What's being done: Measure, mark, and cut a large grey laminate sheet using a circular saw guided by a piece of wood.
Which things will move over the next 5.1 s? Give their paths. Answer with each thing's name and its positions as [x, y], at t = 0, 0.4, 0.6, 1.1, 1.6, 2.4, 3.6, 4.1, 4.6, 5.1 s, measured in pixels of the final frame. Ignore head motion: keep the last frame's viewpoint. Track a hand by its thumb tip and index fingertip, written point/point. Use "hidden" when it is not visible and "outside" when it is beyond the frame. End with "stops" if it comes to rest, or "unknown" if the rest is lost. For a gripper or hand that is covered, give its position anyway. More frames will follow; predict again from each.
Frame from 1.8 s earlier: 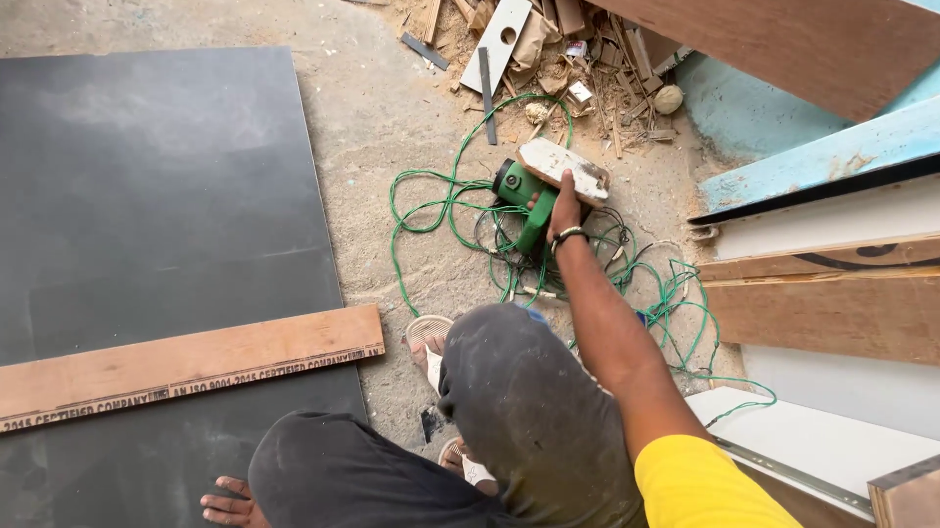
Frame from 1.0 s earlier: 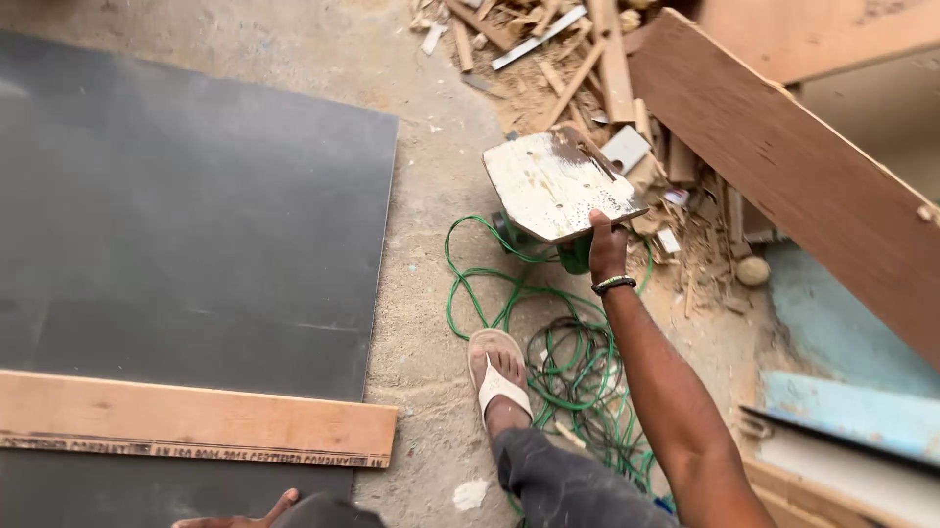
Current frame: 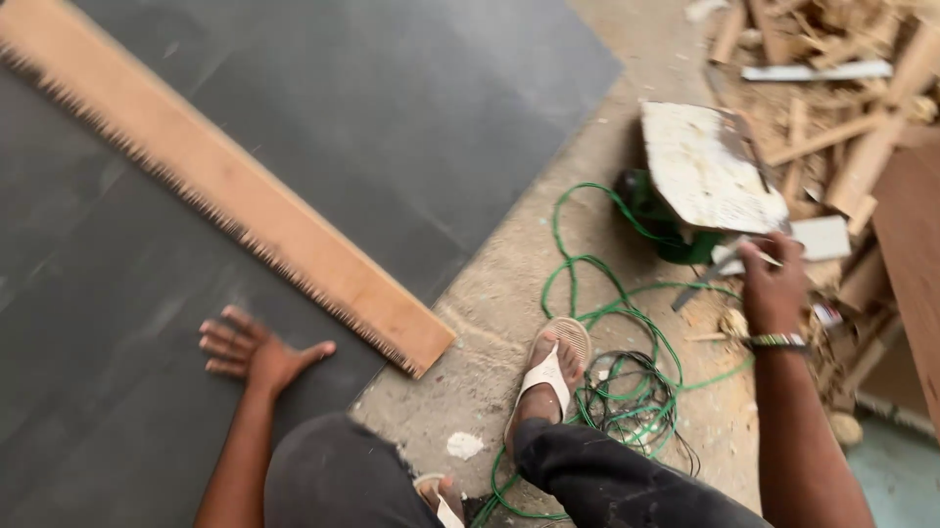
green circular saw with wooden base: [699, 183] [699, 183] [699, 183] [699, 183] [699, 183] [699, 183] [699, 183] [699, 183] [714, 201] [711, 169]
plywood guide strip with printed edge: [220, 183] [220, 183] [286, 263] [304, 256] [287, 258] [266, 236] [295, 250] [288, 243] [243, 204] [237, 206]
left hand: [329, 346]/[218, 315] [331, 338]/[241, 308] [356, 329]/[283, 284] [363, 326]/[287, 275] [353, 333]/[278, 283] [260, 171]/[179, 191] [268, 176]/[193, 192] [263, 182]/[202, 192] [259, 183]/[206, 186] [249, 191]/[194, 191]
right hand: [747, 244]/[759, 240] [485, 344]/[488, 329] [436, 329]/[447, 327] [445, 313]/[449, 311] [436, 323]/[439, 319] [437, 318]/[440, 315] [449, 322]/[451, 318] [457, 321]/[460, 315] [752, 292]/[698, 283] [751, 246]/[736, 237]

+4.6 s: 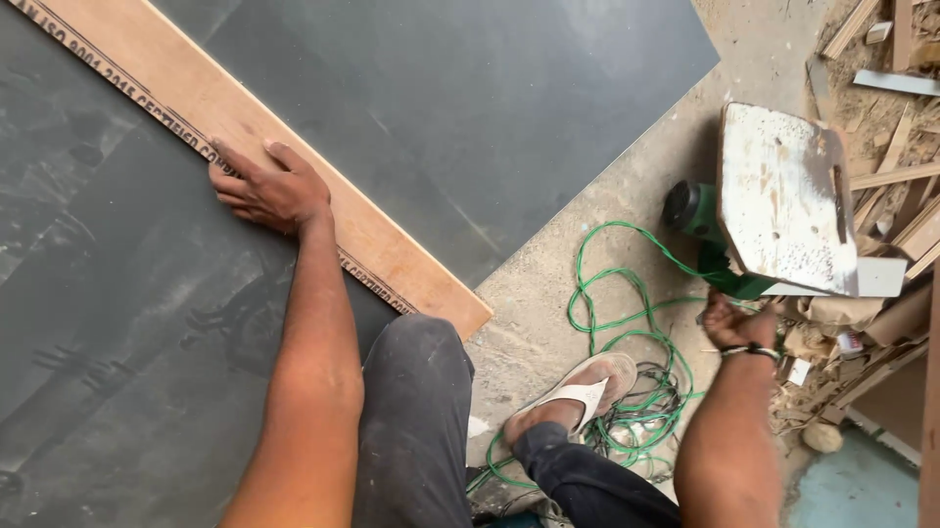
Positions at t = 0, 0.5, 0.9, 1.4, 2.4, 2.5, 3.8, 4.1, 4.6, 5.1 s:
green circular saw with wooden base: [767, 208] [780, 184] [781, 163] [540, 305] [534, 305] [532, 298] [453, 251] [415, 231] [352, 192] [306, 171]
plywood guide strip with printed edge: [250, 154] [242, 155] [236, 161] [280, 194] [296, 202] [293, 198] [240, 155] [245, 155] [217, 136] [243, 144]
left hand: [270, 142]/[209, 142] [259, 150]/[196, 148] [257, 154]/[189, 155] [267, 159]/[204, 160] [261, 160]/[207, 156] [260, 160]/[205, 156] [250, 172]/[201, 155] [251, 172]/[203, 154] [253, 165]/[201, 150] [254, 162]/[205, 149]
right hand: [775, 297]/[722, 278] [792, 262]/[779, 248] [847, 218]/[852, 165] [602, 375]/[597, 350] [609, 374]/[585, 368] [605, 368]/[580, 363] [540, 317]/[522, 316] [517, 294]/[501, 297] [473, 250]/[468, 260] [443, 217]/[440, 242]

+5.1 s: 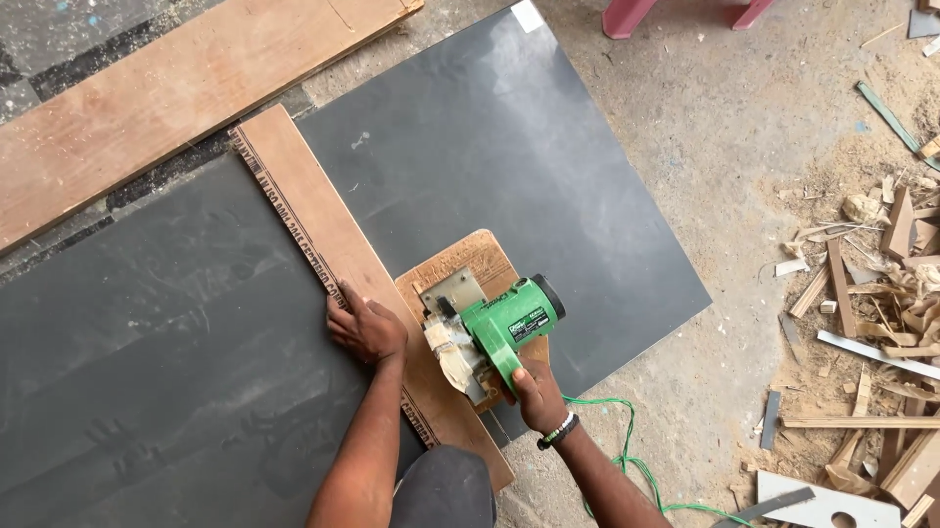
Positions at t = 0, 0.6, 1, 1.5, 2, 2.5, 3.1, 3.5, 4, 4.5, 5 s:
green circular saw with wooden base: [482, 320] [448, 283] [432, 250] [425, 239] [417, 221] [403, 182] [363, 145] [340, 107] [324, 80] [620, 237] [756, 362]
plywood guide strip with printed edge: [367, 286] [359, 282] [357, 280] [354, 267] [365, 282] [364, 264] [357, 285] [351, 278] [349, 271] [362, 292] [368, 302]
right hand: [520, 369]/[503, 390] [488, 315]/[471, 338] [467, 279]/[452, 303] [461, 269]/[449, 298] [444, 245]/[431, 261] [416, 207]/[417, 234] [387, 167]/[378, 198] [365, 127]/[359, 162] [348, 87]/[342, 116] [685, 255]/[667, 233] [819, 387]/[818, 360]

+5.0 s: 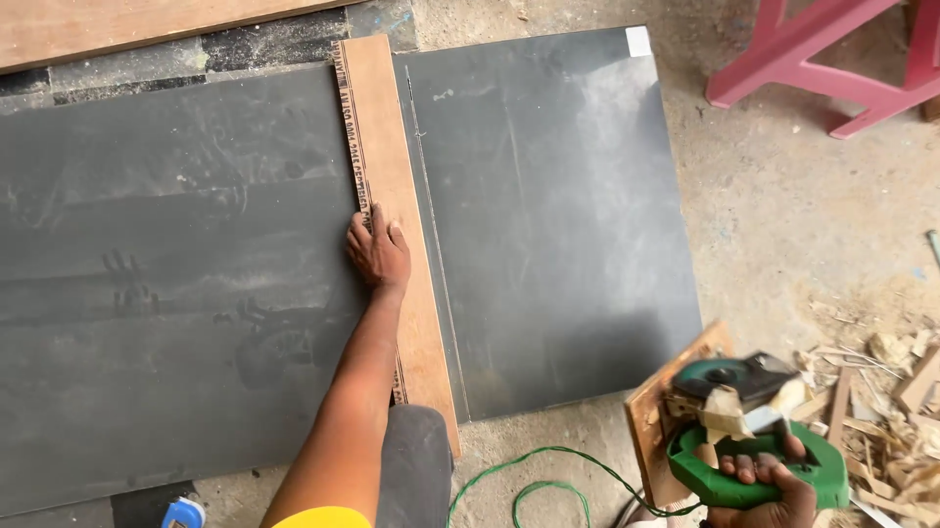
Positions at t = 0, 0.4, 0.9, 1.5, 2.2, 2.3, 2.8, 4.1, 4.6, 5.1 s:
green circular saw with wooden base: [731, 428] [577, 270] [529, 234] [471, 121] [451, 115] [453, 116] [707, 311] [743, 479] stops
plywood guide strip with printed edge: [394, 235] [380, 209] [372, 175] [354, 159] [341, 159] [343, 162] [393, 198] [383, 299] stops
left hand: [396, 229]/[377, 207] [391, 223]/[373, 197] [381, 165]/[366, 140] [382, 160]/[370, 138] [384, 159]/[372, 134] [384, 159]/[373, 135] [385, 167]/[375, 143] [270, 405]/[248, 423] [237, 426]/[246, 427] [238, 437]/[247, 438]
right hand: [783, 472]/[792, 448] [608, 304]/[610, 262] [534, 260]/[531, 225] [471, 135]/[465, 107] [485, 99]/[454, 124] [488, 98]/[462, 118] [778, 359]/[762, 336] [680, 505]/[671, 491] [520, 376]/[522, 381] [521, 386]/[523, 393]

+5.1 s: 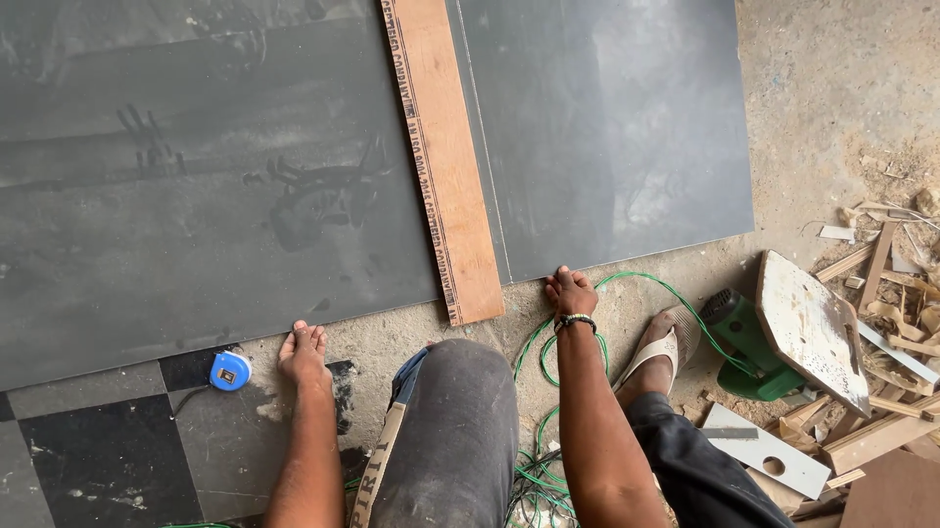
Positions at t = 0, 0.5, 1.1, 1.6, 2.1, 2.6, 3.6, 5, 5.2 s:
green circular saw with wooden base: [786, 334] [786, 334] [786, 334] [786, 334] [813, 333] [921, 100] outside outside outside
plywood guide strip with printed edge: [445, 154] [445, 154] [445, 154] [478, 126] [507, 62] [485, 48] outside [413, 3] [414, 2]
large grey laminate sheet: [360, 161] [370, 171] [371, 166] [384, 150] stops
left hand: [299, 322]/[306, 324] [305, 338]/[312, 340] [311, 351]/[316, 355] [452, 93]/[424, 65] [462, 89]/[437, 67] [449, 86]/[422, 69] [448, 81]/[424, 62] stops
right hand: [564, 265]/[566, 271] [568, 283]/[570, 289] [579, 300]/[576, 304] [753, 395]/[723, 383] [800, 379]/[786, 374] [938, 183]/outside outside outside outside

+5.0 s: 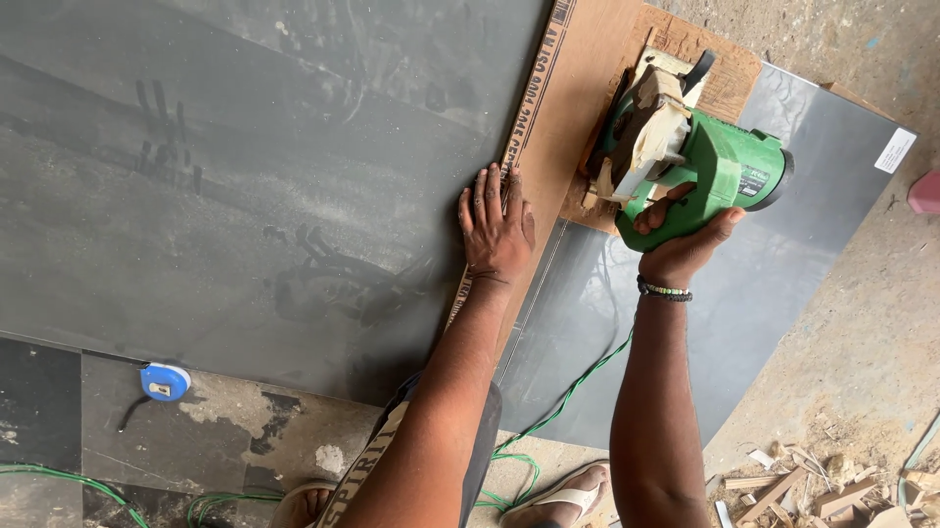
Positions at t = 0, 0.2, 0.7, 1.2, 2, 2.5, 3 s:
green circular saw with wooden base: [679, 141] [686, 129] [704, 93] [730, 49] [800, 246] outside outside
plywood guide strip with printed edge: [536, 169] [537, 166] [537, 162] [543, 153] [532, 164] [512, 186] [497, 173]
left hand: [528, 206]/[513, 168] [528, 206]/[514, 168] [528, 205]/[513, 168] [528, 203]/[513, 166] [527, 204]/[513, 170] [527, 209]/[517, 177] [495, 309]/[482, 227]
right hand: [748, 219]/[681, 192] [754, 206]/[681, 184] [780, 163]/[701, 144] [811, 105]/[735, 91] [876, 336]/[852, 296] outside outside

